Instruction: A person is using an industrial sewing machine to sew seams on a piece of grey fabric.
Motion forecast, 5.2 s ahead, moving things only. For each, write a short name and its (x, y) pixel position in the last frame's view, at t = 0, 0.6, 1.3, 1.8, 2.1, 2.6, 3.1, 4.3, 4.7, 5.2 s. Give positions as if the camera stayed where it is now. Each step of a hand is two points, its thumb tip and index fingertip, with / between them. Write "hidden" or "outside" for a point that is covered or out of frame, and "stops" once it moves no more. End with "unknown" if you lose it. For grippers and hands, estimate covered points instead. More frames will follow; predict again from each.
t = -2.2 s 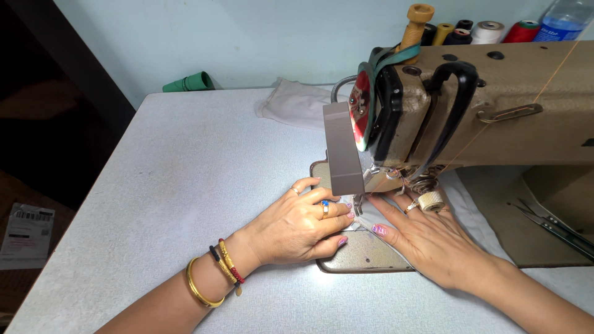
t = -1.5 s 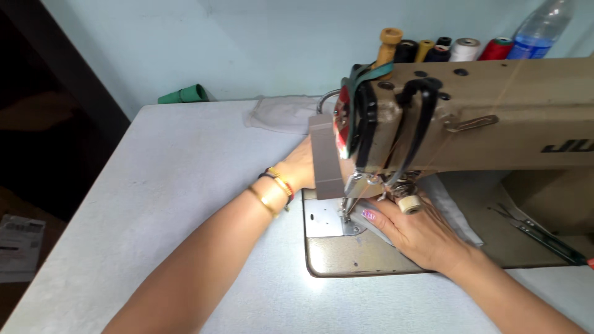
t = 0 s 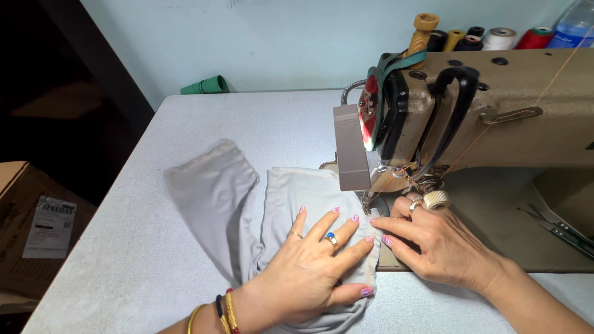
grey fabric piece: (274, 232) (276, 234) (300, 262) (289, 267) (283, 241) (296, 250) (307, 240) (310, 205) (310, 216) (312, 213)
left hand: (368, 293)/(369, 241) (382, 277)/(375, 228) (281, 284)/(235, 300) (275, 225)/(283, 203) (347, 306)/(359, 277) (350, 320)/(372, 298) (367, 328)/(372, 281) (367, 267)/(370, 225) (362, 246)/(350, 215) (361, 239)/(348, 209)
right hand: (387, 238)/(372, 222) (393, 233)/(376, 214) (399, 255)/(372, 254) (395, 283)/(361, 275) (395, 283)/(363, 274) (393, 254)/(373, 238) (391, 243)/(372, 228) (402, 226)/(379, 211) (405, 224)/(382, 211) (407, 221)/(385, 210)

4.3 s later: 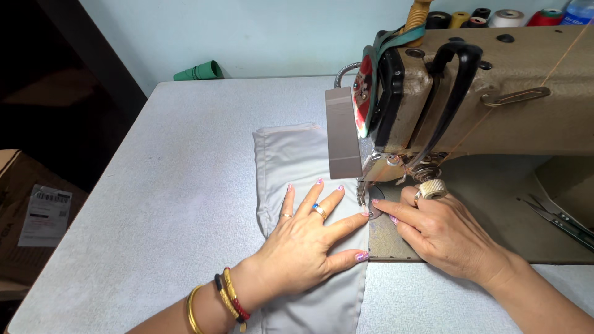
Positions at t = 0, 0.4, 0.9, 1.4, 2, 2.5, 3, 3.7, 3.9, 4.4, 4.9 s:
grey fabric piece: (304, 195) (305, 206) (306, 203) (303, 211) (410, 220) (384, 228) (386, 230) (388, 209) (387, 206) (378, 213) (380, 204)
left hand: (362, 258)/(366, 215) (357, 237)/(346, 206) (356, 230)/(344, 199) (283, 273)/(289, 227) (348, 135)/(351, 117) (365, 272)/(347, 250) (369, 285)/(347, 237) (376, 274)/(362, 263) (376, 291)/(361, 275) (364, 277)/(359, 253) (357, 253)/(358, 230)
right hand: (399, 217)/(375, 201) (402, 215)/(379, 201) (404, 211)/(382, 200) (388, 178)/(391, 185) (384, 305)/(376, 284) (402, 257)/(395, 216) (406, 257)/(402, 214) (386, 268)/(376, 222) (384, 268)/(378, 221) (386, 245)/(378, 202) (386, 222)/(381, 187)

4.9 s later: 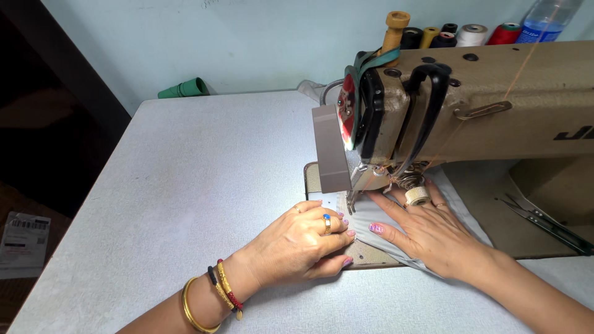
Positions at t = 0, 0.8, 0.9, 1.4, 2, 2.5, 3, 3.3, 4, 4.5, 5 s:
grey fabric piece: (369, 212) (371, 206) (371, 206) (371, 196) (296, 158) (250, 227) (269, 257) (270, 256) (256, 254) (267, 264) (284, 260)
left hand: (351, 261)/(350, 239) (343, 226)/(340, 214) (341, 223)/(338, 212) (336, 156)/(335, 149) (297, 183)/(273, 195) (332, 273)/(305, 248) (376, 296)/(362, 236) (380, 295)/(363, 236) (334, 277)/(313, 222) (324, 287)/(299, 251) (309, 269)/(271, 255)
right hand: (376, 228)/(369, 194) (346, 189)/(361, 181) (347, 192)/(364, 182) (376, 187)/(388, 189) (381, 219)/(373, 213) (382, 236)/(357, 224) (385, 236)/(362, 221) (385, 231)/(364, 220) (388, 220)/(365, 211) (388, 253)/(359, 261) (380, 296)/(339, 288)

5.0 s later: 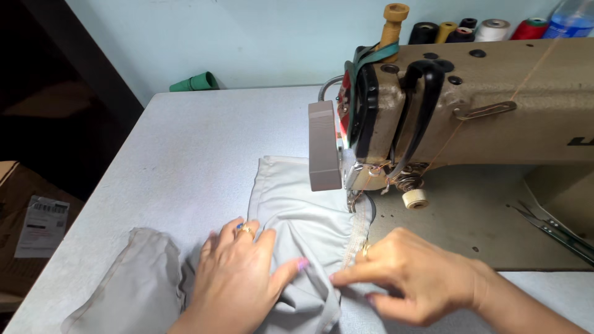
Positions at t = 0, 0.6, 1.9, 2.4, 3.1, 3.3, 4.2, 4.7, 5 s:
grey fabric piece: (278, 255) (294, 243) (301, 246) (301, 237) (300, 229) (297, 227) (300, 223) (299, 221) (298, 211)
left hand: (304, 266)/(268, 249) (303, 294)/(312, 262) (353, 327)/(357, 284) (338, 268)/(337, 242) (345, 252)/(343, 216) (343, 254)/(340, 215) (353, 255)/(344, 186) (360, 275)/(343, 218) (361, 286)/(343, 210)
right hand: (371, 298)/(330, 287) (376, 325)/(343, 324) unknown

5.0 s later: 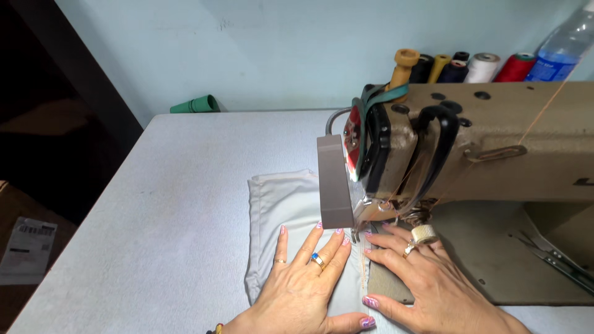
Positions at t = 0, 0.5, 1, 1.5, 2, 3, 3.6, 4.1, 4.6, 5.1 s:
grey fabric piece: (302, 241) (301, 232) (303, 228) (302, 220) (304, 220) (304, 230) (266, 227) (405, 271) (384, 275) (379, 271)
left hand: (369, 324)/(348, 241) (367, 313)/(345, 230) (369, 292)/(350, 211) (366, 276)/(352, 202) (362, 251)/(354, 188) (354, 293)/(319, 251) (285, 199)/(286, 198) (338, 212)/(332, 209) (380, 326)/(358, 282) (366, 317)/(352, 272)
right hand: (370, 300)/(365, 254) (374, 277)/(366, 242) (376, 268)/(367, 231) (378, 263)/(372, 228) (384, 257)/(376, 229) (383, 239)/(385, 221) (421, 236)/(403, 236) outside/(395, 325) (393, 313)/(388, 266) (392, 313)/(400, 263)

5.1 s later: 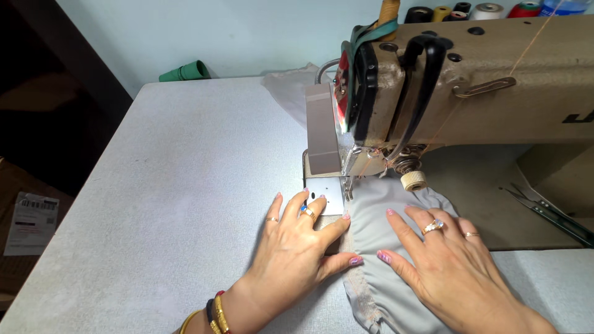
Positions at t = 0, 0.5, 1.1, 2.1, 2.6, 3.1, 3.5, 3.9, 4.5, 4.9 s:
grey fabric piece: (371, 223) (372, 219) (374, 212) (369, 208) (367, 203) (368, 198) (371, 189) (368, 187) (335, 154) (264, 165)
left hand: (358, 263)/(345, 224) (352, 246)/(350, 228) (356, 269)/(345, 263) (333, 283)/(344, 261) (331, 264)/(346, 241) (328, 239)/(344, 220) (323, 214)/(338, 199) (337, 158)/(343, 145) (317, 140)/(309, 148) (295, 194)/(272, 208)
right hand: (384, 261)/(392, 215) (387, 257)/(386, 214) (386, 277)/(375, 235) (375, 275)/(373, 217) (382, 247)/(375, 197) (385, 225)/(380, 181) (379, 207)/(381, 176) (368, 222)/(372, 183) (367, 235)/(363, 207) (360, 238)/(354, 203)

